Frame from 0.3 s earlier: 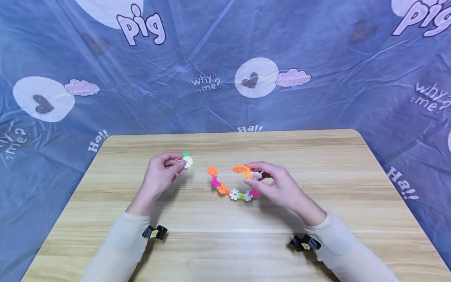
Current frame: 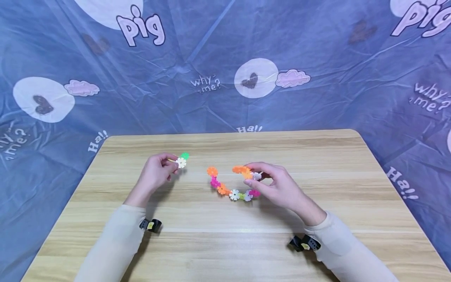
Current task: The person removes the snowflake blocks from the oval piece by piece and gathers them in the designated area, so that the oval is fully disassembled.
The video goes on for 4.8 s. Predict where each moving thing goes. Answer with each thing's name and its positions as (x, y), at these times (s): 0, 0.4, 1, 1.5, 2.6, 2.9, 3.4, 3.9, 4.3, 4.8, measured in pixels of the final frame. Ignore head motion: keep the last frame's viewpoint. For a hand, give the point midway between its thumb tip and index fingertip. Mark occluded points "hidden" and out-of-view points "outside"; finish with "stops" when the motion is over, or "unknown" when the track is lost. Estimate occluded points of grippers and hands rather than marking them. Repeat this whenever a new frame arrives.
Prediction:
orange snowflake block: (238, 169) (238, 171) (237, 171) (236, 171) (226, 173) (220, 175) (214, 171) (211, 168) (210, 168) (208, 167)
light orange snowflake block: (247, 174) (247, 174) (246, 176) (246, 176) (236, 176) (231, 178) (224, 174) stops
pale gray snowflake block: (256, 176) (256, 177) (256, 178) (255, 177) (247, 179) (243, 181) (236, 175) (234, 175) (234, 174) (238, 173)
left hand: (180, 164) (177, 166) (176, 168) (176, 165) (226, 175) (230, 179) (223, 173) (221, 172) (221, 172) (213, 168)
right hand: (249, 178) (249, 179) (249, 180) (248, 179) (238, 180) (232, 182) (232, 181) (231, 180) (231, 181) (235, 181)

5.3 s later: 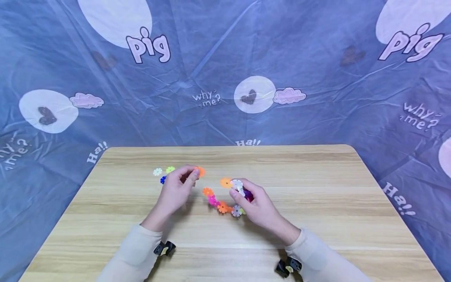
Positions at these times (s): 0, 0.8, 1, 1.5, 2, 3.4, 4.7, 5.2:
orange snowflake block: (199, 172) (189, 166) (191, 167) (192, 168) stops
light orange snowflake block: (225, 183) (225, 183) (225, 183) (224, 185) (224, 184) (221, 188) (215, 187) (214, 185)
pale gray snowflake block: (237, 184) (237, 185) (237, 185) (236, 186) (235, 186) (232, 188) (224, 185) (222, 185)
left hand: (203, 173) (191, 167) (192, 168) (196, 169) (197, 170) (224, 186) (221, 191) (218, 188)

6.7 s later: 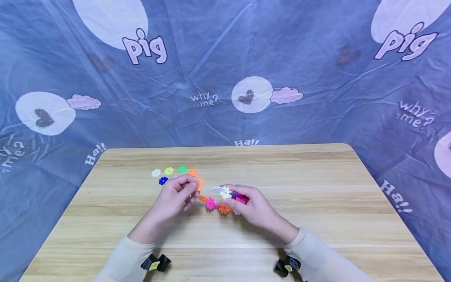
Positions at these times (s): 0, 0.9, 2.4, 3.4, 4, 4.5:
light orange snowflake block: (198, 184) (172, 190) (165, 193) hidden hidden (166, 193)
left hand: (202, 188) (171, 192) (164, 196) (183, 188) (200, 191) (212, 194)

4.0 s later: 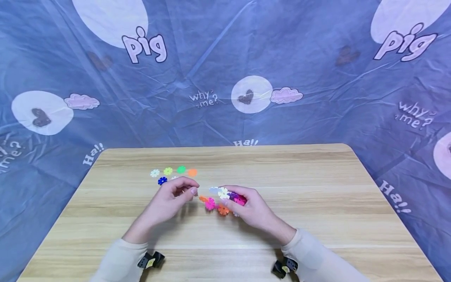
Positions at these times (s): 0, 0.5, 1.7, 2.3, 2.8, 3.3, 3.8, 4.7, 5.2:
left hand: (200, 191) (212, 194) (218, 195) (218, 195) (219, 195) (219, 195) (219, 194) (220, 198) (222, 198)

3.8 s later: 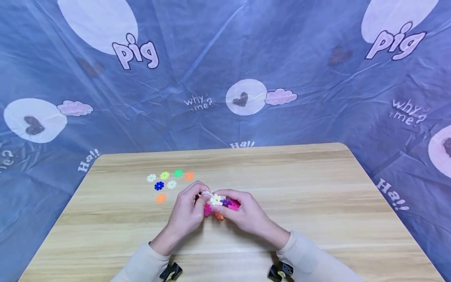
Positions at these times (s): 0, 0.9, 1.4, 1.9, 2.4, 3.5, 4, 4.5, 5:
pale gray snowflake block: (206, 194) (208, 199) (211, 198) (207, 200) (199, 197) (171, 194) (173, 195) stops
left hand: (214, 198) (215, 201) (218, 201) (216, 202) (207, 197) (172, 192) (173, 196) stops

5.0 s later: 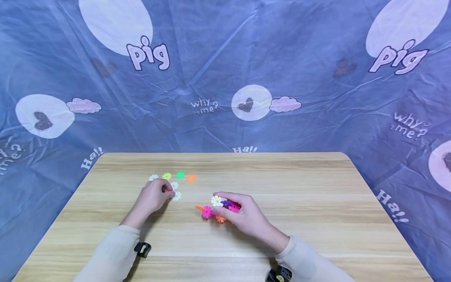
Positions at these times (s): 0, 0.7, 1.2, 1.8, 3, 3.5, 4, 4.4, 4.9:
multicolored snowflake block chain: (221, 208) (221, 208) (222, 209) (225, 205) (228, 204) (229, 204) (228, 205) stops
white snowflake block: (216, 201) (216, 201) (215, 203) (210, 199) (208, 198) (208, 199) (206, 199) stops
left hand: (175, 195) (200, 198) (215, 206) (211, 203) (215, 202) (216, 201) (213, 202) (209, 202) (209, 202)
right hand: (217, 205) (216, 206) (215, 208) (224, 203) (227, 202) (227, 202) (225, 203) stops

